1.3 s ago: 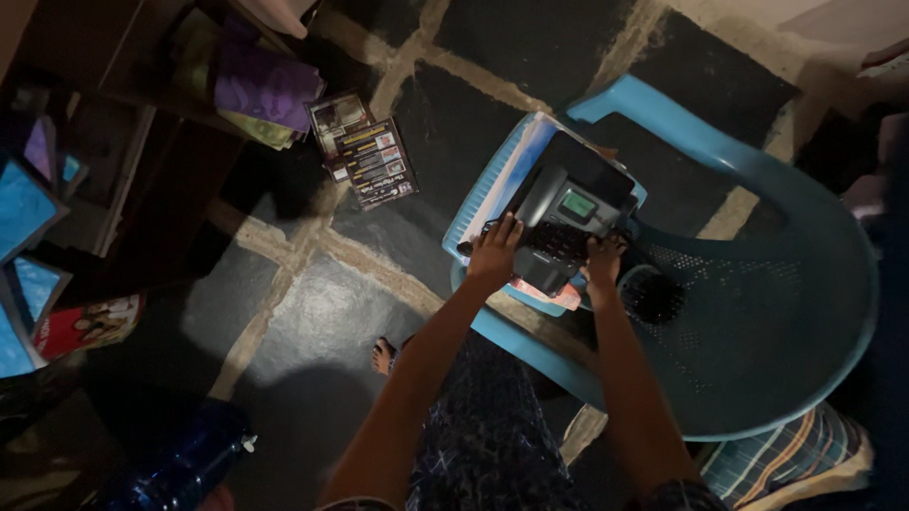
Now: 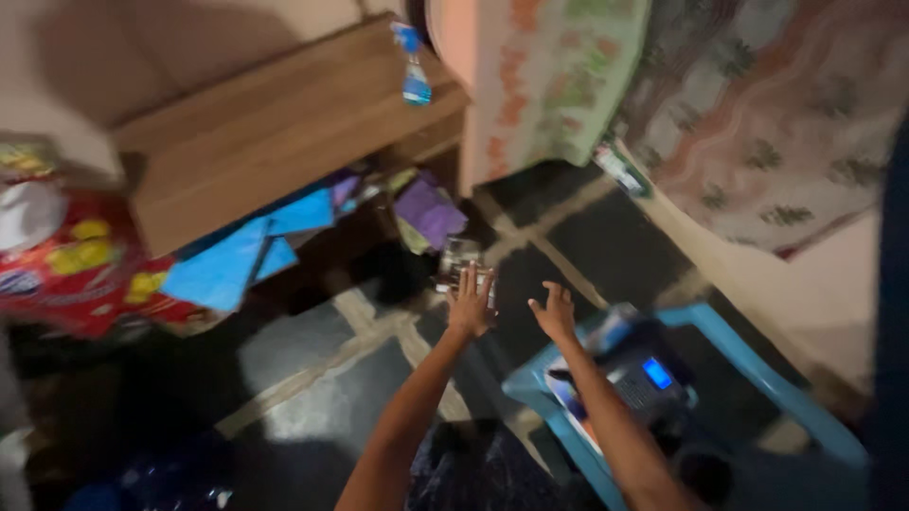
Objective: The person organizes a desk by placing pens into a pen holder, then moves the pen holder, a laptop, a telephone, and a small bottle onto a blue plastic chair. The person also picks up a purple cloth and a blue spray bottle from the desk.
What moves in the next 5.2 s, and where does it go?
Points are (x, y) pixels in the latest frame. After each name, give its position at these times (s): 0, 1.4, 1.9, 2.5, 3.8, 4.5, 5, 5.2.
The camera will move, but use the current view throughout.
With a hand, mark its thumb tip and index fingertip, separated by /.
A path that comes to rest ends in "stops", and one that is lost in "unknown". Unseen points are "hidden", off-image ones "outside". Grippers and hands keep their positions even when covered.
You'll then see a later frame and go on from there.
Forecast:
blue spray bottle: (413, 71) (413, 71) (431, 42) (335, 78) (289, 161) (356, 97) (339, 82) (327, 86)
left hand: (495, 316)/(491, 268) (377, 124)/(363, 81) (373, 102)/(352, 72) (343, 114)/(318, 88) (309, 222)/(274, 175) (370, 154)/(344, 110) (322, 153)/(294, 125) (298, 158)/(268, 135)
right hand: (527, 297)/(545, 274) (422, 43)/(439, 14) (416, 32)/(425, 18) (321, 34)/(317, 35) (279, 127)/(282, 117) (346, 85)/(349, 77) (331, 79)/(336, 59) (319, 89)/(324, 67)

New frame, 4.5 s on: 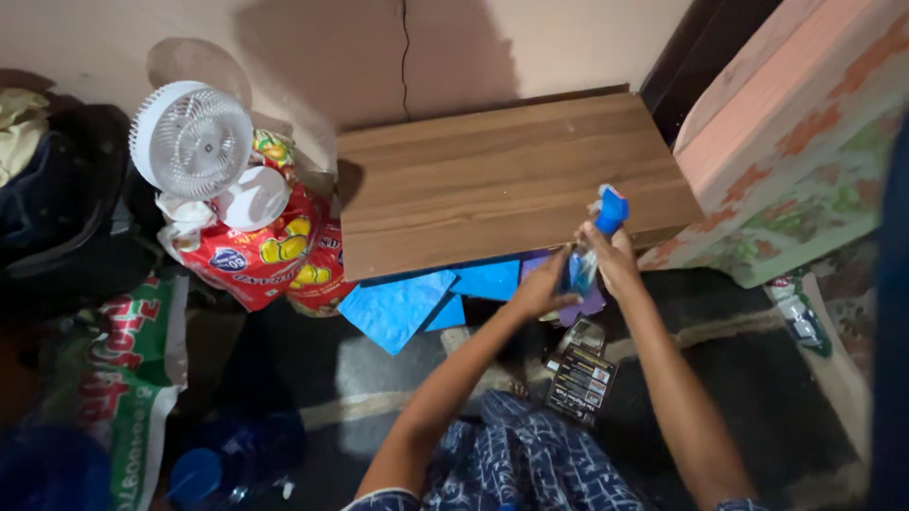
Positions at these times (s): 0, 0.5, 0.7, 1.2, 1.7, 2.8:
blue spray bottle: (594, 244) (565, 197) (551, 197) (536, 198) (504, 237) hidden
left hand: (578, 298)/(567, 242) (514, 258)/(498, 221) (489, 256)/(470, 224) (458, 278)/(431, 247) (401, 368)/(361, 345) outside
right hand: (587, 226)/(589, 212) (554, 188)/(566, 166) (537, 192)/(549, 169) (528, 213)/(550, 194) (437, 328)/(434, 308) outside

